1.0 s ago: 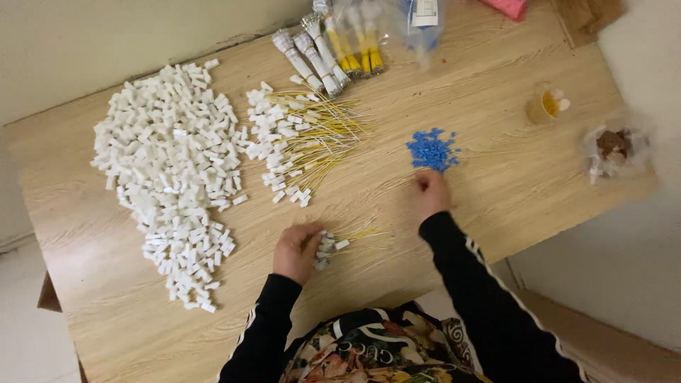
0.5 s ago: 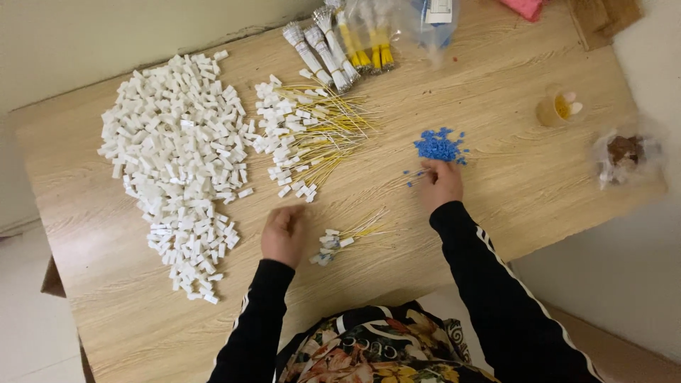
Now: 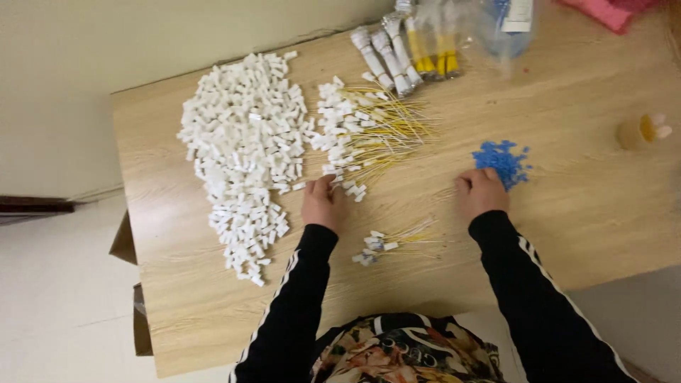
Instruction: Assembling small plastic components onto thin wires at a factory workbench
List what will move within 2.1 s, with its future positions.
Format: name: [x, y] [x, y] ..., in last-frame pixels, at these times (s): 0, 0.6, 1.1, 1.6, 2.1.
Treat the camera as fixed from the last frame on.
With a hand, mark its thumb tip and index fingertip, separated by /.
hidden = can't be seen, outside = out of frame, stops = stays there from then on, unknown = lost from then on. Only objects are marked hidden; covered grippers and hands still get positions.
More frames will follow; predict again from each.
white connector with yellow and white wires: [351, 189] [351, 189] [349, 186] [376, 215] [379, 217]
left hand: [338, 190]/[332, 178] [362, 203]/[353, 192] [363, 202]/[358, 191] [377, 220]/[375, 211] [380, 222]/[379, 211]
right hand: [457, 180]/[463, 178] [419, 197]/[418, 190] [395, 208]/[393, 204] [385, 210]/[384, 206] [383, 212]/[379, 208]

